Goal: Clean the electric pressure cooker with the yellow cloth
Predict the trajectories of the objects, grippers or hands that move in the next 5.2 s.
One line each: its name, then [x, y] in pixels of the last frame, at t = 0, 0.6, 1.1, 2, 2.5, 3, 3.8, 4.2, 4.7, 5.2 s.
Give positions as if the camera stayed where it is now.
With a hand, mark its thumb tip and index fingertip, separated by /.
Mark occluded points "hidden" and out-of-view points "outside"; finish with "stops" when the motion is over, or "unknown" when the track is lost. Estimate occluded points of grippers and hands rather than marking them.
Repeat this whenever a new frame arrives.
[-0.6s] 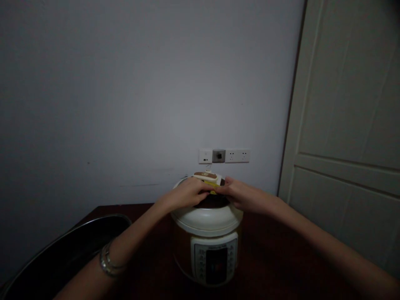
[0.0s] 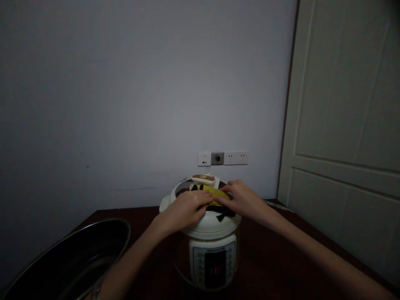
yellow cloth with black trim: [212, 197] [198, 174] [203, 175] [211, 177] [217, 165] [206, 172] [228, 185] [216, 171] [206, 170] [192, 174]
left hand: [206, 207]/[220, 204] [194, 184]/[202, 177] [196, 187]/[202, 181] [196, 186]/[203, 181] [200, 184]/[197, 181] [202, 185]/[188, 185] [201, 177]/[194, 177] [211, 166]/[211, 164] [208, 169]/[207, 173] [195, 173]/[194, 178]
right hand: [215, 197]/[221, 198] [212, 180]/[197, 178] unknown

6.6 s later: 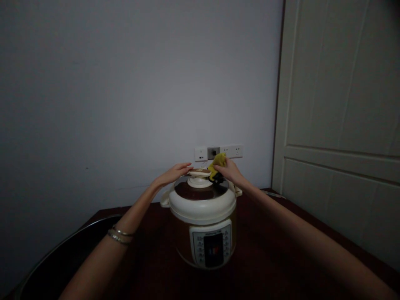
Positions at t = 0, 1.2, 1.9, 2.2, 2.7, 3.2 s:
yellow cloth with black trim: [217, 167] [210, 185] [266, 214] [274, 283] [271, 272] [271, 272]
left hand: [192, 170]/[195, 165] [166, 164]/[169, 160] [166, 178]/[172, 173] [161, 188]/[165, 185] [163, 187]/[161, 186] [171, 186]/[172, 199]
right hand: [216, 166]/[217, 161] [212, 185]/[205, 185] [269, 219]/[256, 207] [276, 278]/[257, 270] [260, 204]/[251, 196] [233, 180]/[236, 195]

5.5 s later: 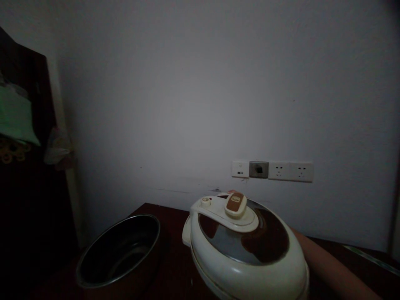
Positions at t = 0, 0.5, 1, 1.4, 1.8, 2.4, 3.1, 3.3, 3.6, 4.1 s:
yellow cloth with black trim: outside outside outside outside outside [342, 279] [322, 295] outside outside outside

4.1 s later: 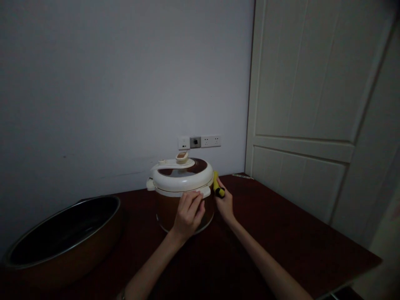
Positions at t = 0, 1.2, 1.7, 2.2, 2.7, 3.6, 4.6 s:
yellow cloth with black trim: [217, 185] [219, 195] [218, 193] [215, 201] [206, 215] [170, 207] [179, 214]
left hand: [201, 203]/[206, 195] [201, 204]/[207, 196] [200, 204]/[207, 195] [200, 204]/[208, 195] [188, 193]/[195, 186] [150, 179]/[153, 185] [149, 181]/[155, 183]
right hand: [216, 193]/[216, 178] [216, 201]/[214, 189] [215, 204]/[214, 190] [213, 210]/[214, 193] [205, 240]/[199, 218] [173, 228]/[164, 215] [185, 233]/[172, 226]

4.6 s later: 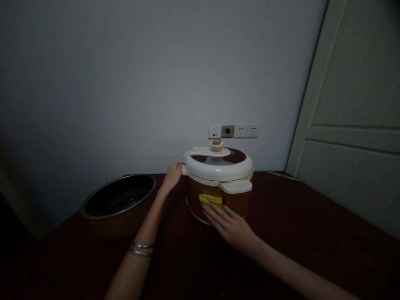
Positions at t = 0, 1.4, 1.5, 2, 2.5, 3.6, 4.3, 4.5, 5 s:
yellow cloth with black trim: [211, 202] [200, 190] [203, 189] [251, 194] [226, 206] [254, 188] [247, 214] [244, 223] [226, 258]
left hand: [181, 164]/[186, 168] [182, 164]/[186, 167] [182, 164]/[186, 167] [181, 164]/[186, 167] [181, 164]/[185, 168] [181, 164]/[185, 168] [181, 164]/[185, 168] [181, 164]/[184, 168] [180, 180]/[182, 186]
right hand: [218, 222]/[204, 212] [209, 215]/[197, 205] [214, 213]/[202, 205] [252, 209]/[253, 195] [234, 226]/[221, 218] [254, 198]/[255, 186] unknown

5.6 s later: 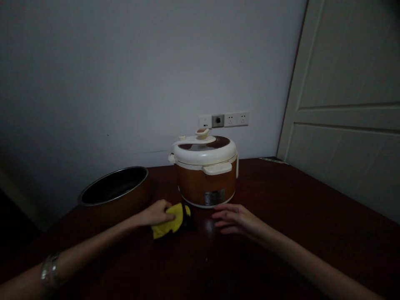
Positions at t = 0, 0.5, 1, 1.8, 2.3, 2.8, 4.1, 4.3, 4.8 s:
yellow cloth with black trim: [171, 221] [195, 219] [245, 207] [238, 178] [239, 175] [226, 195] [201, 198] [197, 176] [197, 184]
left hand: [176, 219]/[174, 221] [200, 214]/[201, 214] [247, 203]/[249, 204] [213, 181]/[217, 172] [215, 179]/[219, 173] [210, 176]/[214, 171] [169, 155]/[170, 156] [171, 155]/[175, 161] [171, 155]/[176, 161]
right hand: [221, 216]/[214, 210] [233, 219]/[225, 214] [254, 198]/[252, 195] [238, 188]/[239, 174] [238, 178]/[239, 168] [226, 190]/[228, 182] [180, 204]/[179, 201] [174, 181]/[169, 176] [186, 192]/[177, 186]

